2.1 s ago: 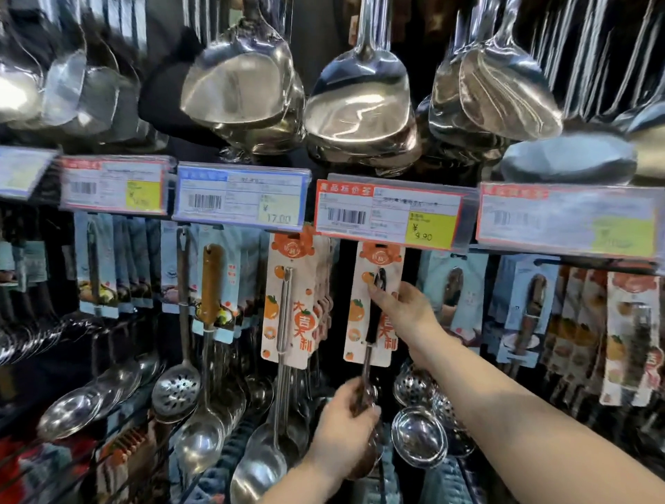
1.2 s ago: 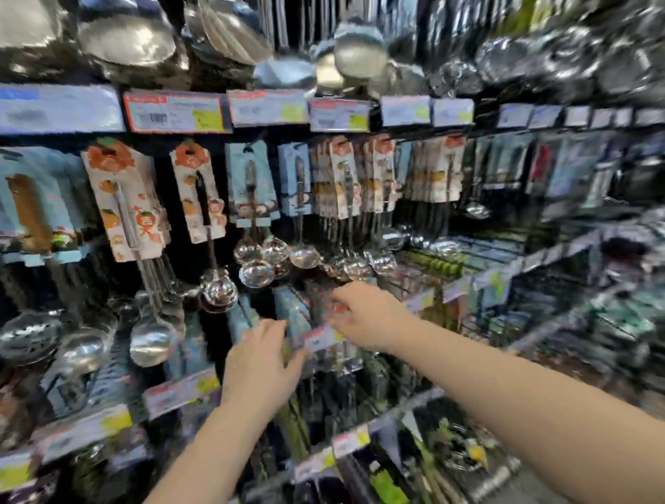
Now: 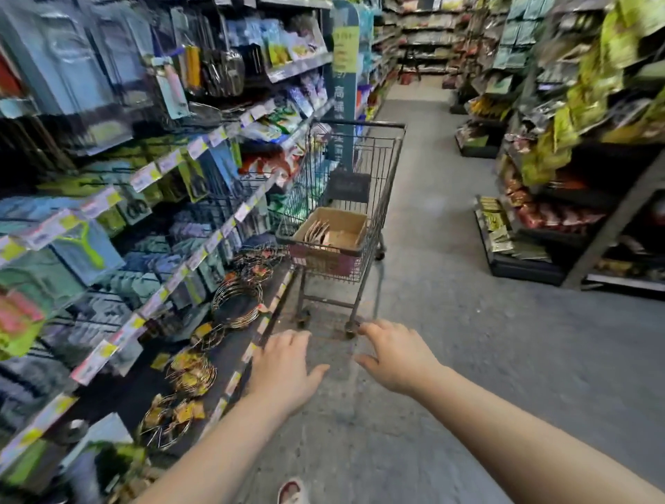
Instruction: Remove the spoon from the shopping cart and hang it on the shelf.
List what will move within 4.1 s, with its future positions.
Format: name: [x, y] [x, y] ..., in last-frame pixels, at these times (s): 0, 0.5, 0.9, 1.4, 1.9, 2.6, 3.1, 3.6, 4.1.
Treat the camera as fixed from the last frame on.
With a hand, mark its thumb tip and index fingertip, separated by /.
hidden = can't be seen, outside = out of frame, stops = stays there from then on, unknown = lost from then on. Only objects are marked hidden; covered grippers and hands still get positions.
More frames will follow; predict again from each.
black-handled steel ladle on orange-print card: hidden [321, 243] [321, 243] [321, 243] [321, 243] [321, 252] [331, 235] [338, 207] [317, 169]
black-handled steel ladle on orange-print card: hidden hidden hidden [315, 238] [315, 238] [314, 239] [318, 227] [322, 199] [298, 171]
left hand: [328, 357]/[307, 326] [343, 259]/[332, 244] [338, 230]/[328, 222] [332, 213]/[322, 212] [316, 234]/[313, 235] [314, 244]/[314, 246] [317, 232]/[319, 235] [322, 208]/[326, 206] [301, 182]/[306, 180]
right hand: [353, 351]/[356, 326] [361, 248]/[366, 239] [354, 219]/[358, 216] [349, 205]/[349, 206] [332, 235]/[330, 236] [319, 252]/[322, 256] [330, 235]/[331, 237] [338, 208]/[337, 210] [319, 167]/[318, 170]

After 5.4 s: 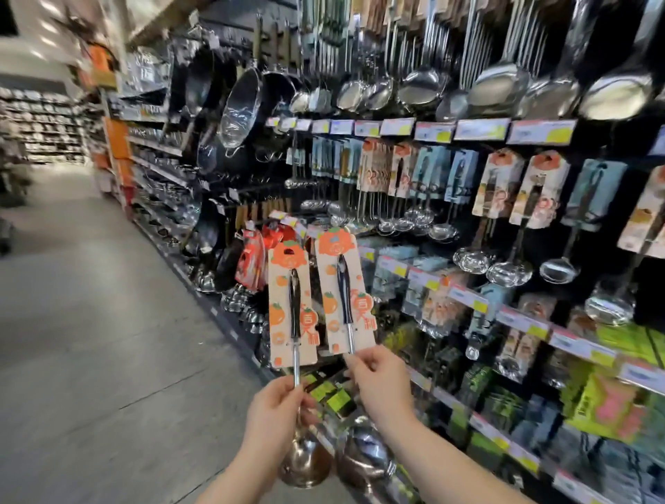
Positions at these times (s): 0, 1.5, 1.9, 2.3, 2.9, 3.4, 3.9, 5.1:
black-handled steel ladle on orange-print card: [351, 349] [360, 192] [375, 194] [394, 195] [370, 182] hidden hidden hidden
black-handled steel ladle on orange-print card: [297, 361] [341, 207] [347, 204] [354, 201] [359, 198] [359, 190] [377, 194] [381, 186]
left hand: [300, 390]/[310, 391] [338, 217]/[338, 221] [345, 211]/[348, 214] [352, 209]/[354, 211] [355, 215]/[358, 212] [357, 203]/[359, 201] [372, 208]/[375, 203] [365, 240]/[374, 232]
right hand: [346, 354]/[347, 364] [360, 193]/[359, 195] [374, 193]/[374, 198] [393, 199]/[390, 204] [365, 172]/[368, 174] [367, 161]/[367, 162] [385, 166]/[387, 168] [379, 226]/[393, 225]

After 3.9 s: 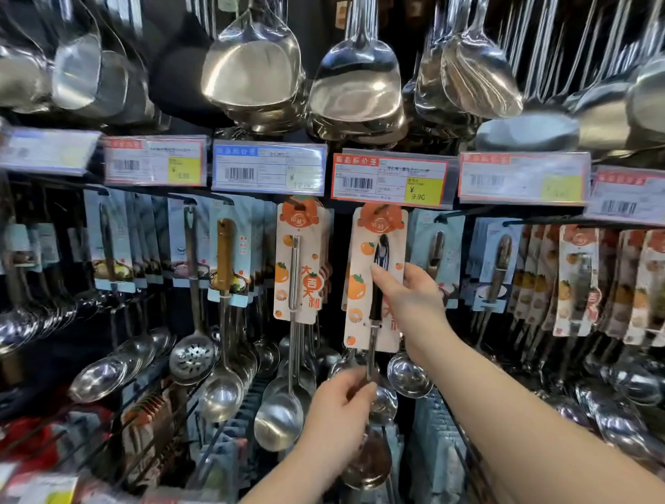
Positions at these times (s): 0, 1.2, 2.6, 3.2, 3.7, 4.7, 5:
black-handled steel ladle on orange-print card: [374, 341] [377, 315] hidden hidden hidden hidden hidden
left hand: [372, 382]/[380, 367] outside/[410, 458] unknown
right hand: [376, 263]/[372, 266] [448, 452]/[457, 421] unknown

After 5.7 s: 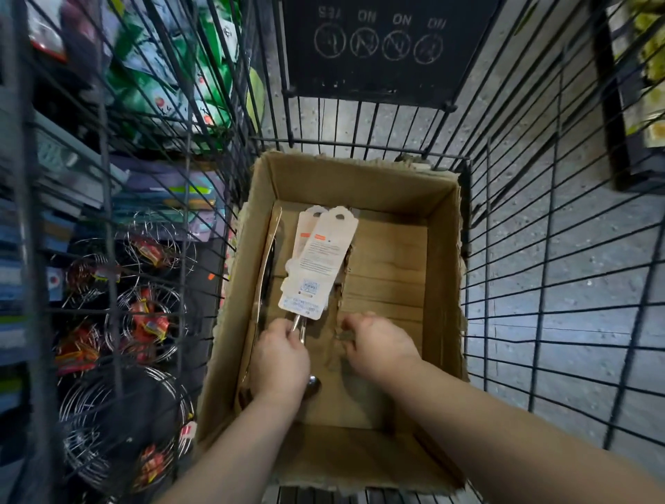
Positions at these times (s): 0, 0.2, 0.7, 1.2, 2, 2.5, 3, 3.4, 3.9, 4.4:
black-handled steel ladle on orange-print card: [301, 312] [306, 305] [353, 303] [393, 293] [421, 281] [601, 324] hidden hidden hidden hidden
black-handled steel ladle on orange-print card: [292, 294] [292, 294] [292, 294] [305, 308] [310, 289] [341, 480] hidden hidden hidden hidden
left hand: [290, 327]/[291, 320] [305, 322]/[315, 320] [348, 330]/[364, 343] [310, 331]/[293, 306] [324, 317]/[331, 315] outside unknown
right hand: [347, 339]/[338, 315] [351, 332]/[345, 312] [343, 316]/[338, 323] [384, 300]/[378, 307] [409, 286]/[403, 316] [613, 365]/[614, 455] unknown

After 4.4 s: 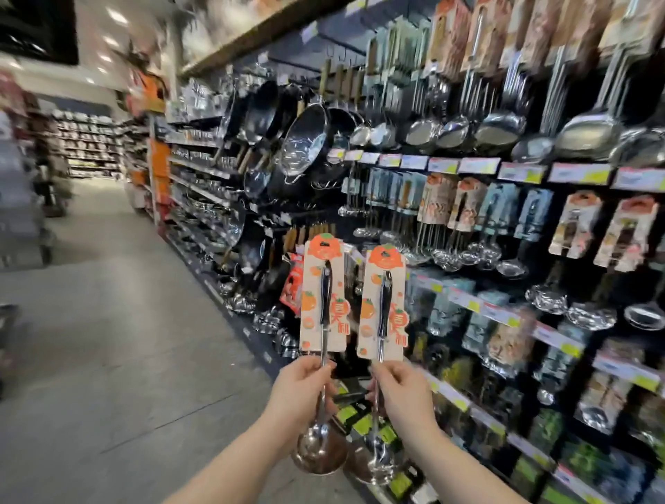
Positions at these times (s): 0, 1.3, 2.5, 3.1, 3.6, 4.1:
black-handled steel ladle on orange-print card: [379, 362] [420, 233] [446, 225] [441, 215] hidden hidden
black-handled steel ladle on orange-print card: [324, 353] [395, 243] [410, 236] [417, 232] [422, 224] [426, 224]
left hand: [329, 367]/[334, 375] [396, 254]/[396, 257] [411, 245]/[413, 247] [415, 246]/[418, 244] [422, 239]/[425, 238] [426, 242]/[430, 240]
right hand: [374, 361]/[369, 389] [418, 231]/[412, 239] [445, 226]/[437, 233] [440, 203]/[436, 212] [438, 191]/[436, 196] [439, 192]/[439, 197]

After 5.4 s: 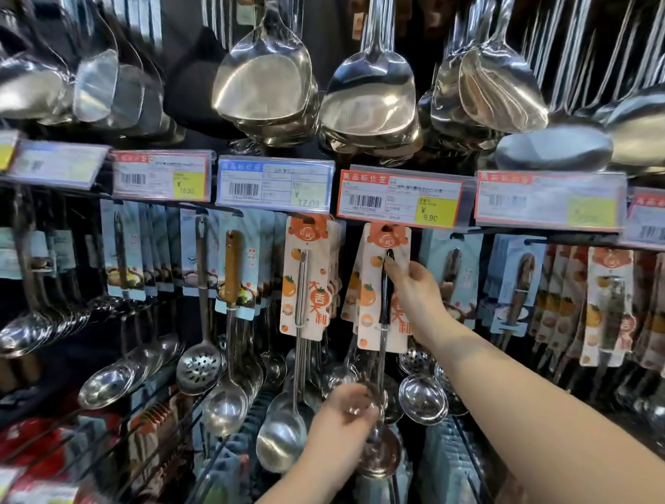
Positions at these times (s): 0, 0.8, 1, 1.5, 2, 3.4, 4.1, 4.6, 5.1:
left hand: [377, 407]/[372, 386] outside outside unknown
right hand: [385, 254]/[394, 276] outside outside unknown

